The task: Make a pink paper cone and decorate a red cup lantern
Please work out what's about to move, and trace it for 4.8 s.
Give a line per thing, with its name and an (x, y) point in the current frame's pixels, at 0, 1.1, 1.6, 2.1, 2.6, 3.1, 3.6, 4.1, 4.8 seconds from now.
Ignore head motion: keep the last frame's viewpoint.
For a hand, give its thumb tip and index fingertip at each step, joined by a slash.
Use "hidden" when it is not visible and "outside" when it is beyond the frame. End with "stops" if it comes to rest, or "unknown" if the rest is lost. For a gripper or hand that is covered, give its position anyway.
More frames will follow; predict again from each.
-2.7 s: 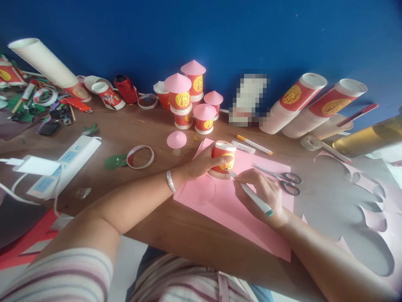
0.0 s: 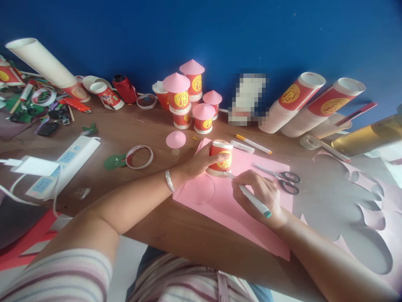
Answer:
white marker with green end: (251, 197) (251, 198) (252, 201) (251, 205) (247, 206) (247, 205) (251, 199) stops
left hand: (231, 155)/(229, 149) (231, 154)/(229, 150) (231, 154)/(229, 148) (229, 154)/(228, 144) (230, 156)/(230, 146) (229, 151)/(231, 150) (230, 154)/(229, 155) (230, 155)/(227, 161) (231, 156)/(232, 151)
right hand: (241, 180)/(237, 186) (241, 181)/(237, 187) (240, 183)/(236, 190) (235, 188)/(232, 194) (232, 192)/(229, 198) (234, 191)/(230, 197) (238, 183)/(235, 188) (237, 183)/(235, 187) (238, 185)/(234, 191)

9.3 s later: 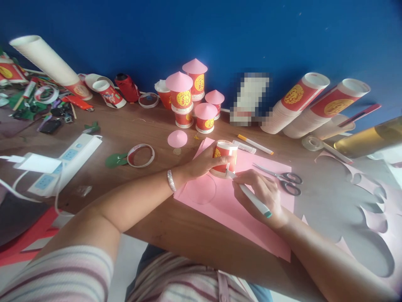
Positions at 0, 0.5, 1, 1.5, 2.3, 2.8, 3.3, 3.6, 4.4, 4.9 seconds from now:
white marker with green end: (252, 197) (254, 196) (254, 198) (253, 197) (255, 196) (253, 198) (252, 198) (253, 199) (253, 199) (253, 206)
right hand: (240, 180)/(236, 186) (242, 179)/(238, 184) (242, 180)/(238, 187) (242, 181)/(236, 188) (246, 179)/(241, 186) (244, 181)/(239, 188) (243, 182)/(238, 188) (243, 182)/(238, 188) (244, 181)/(238, 188) (238, 190)/(234, 196)

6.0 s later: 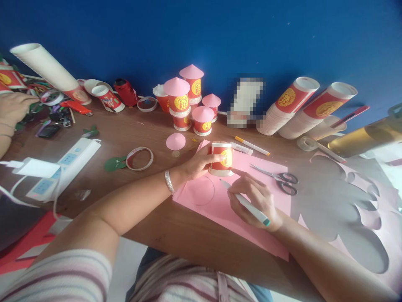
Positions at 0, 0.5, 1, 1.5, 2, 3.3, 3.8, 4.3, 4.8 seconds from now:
right hand: (233, 192)/(229, 196) (238, 186)/(234, 189) (236, 183)/(233, 188) (236, 186)/(233, 192) (236, 184)/(233, 190) (237, 184)/(233, 190) (236, 185)/(232, 190) stops

